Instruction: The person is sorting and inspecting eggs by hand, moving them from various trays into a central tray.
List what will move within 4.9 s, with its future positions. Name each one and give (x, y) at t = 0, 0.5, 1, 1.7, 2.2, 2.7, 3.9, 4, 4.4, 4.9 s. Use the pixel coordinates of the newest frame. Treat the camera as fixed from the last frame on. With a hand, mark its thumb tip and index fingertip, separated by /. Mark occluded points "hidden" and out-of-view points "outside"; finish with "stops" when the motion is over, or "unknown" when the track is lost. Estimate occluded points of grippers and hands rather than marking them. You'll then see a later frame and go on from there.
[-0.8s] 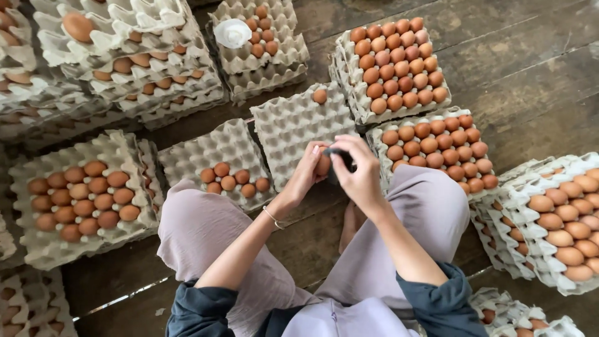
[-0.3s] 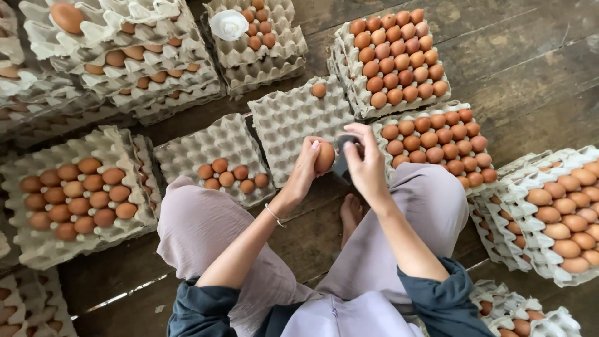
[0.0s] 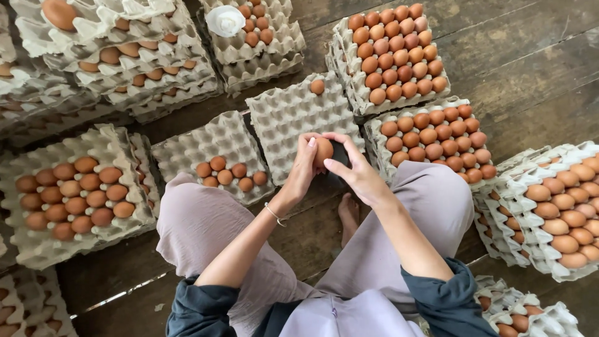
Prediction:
left hand: (310, 137)/(324, 138) (311, 139)/(323, 138) (312, 144)/(321, 143) (311, 147)/(321, 146) (312, 150)/(319, 148) (312, 151)/(319, 150) (307, 147)/(316, 148) stops
right hand: (324, 161)/(324, 133) (320, 162)/(320, 136) (322, 161)/(321, 139) (319, 162)/(319, 141) stops

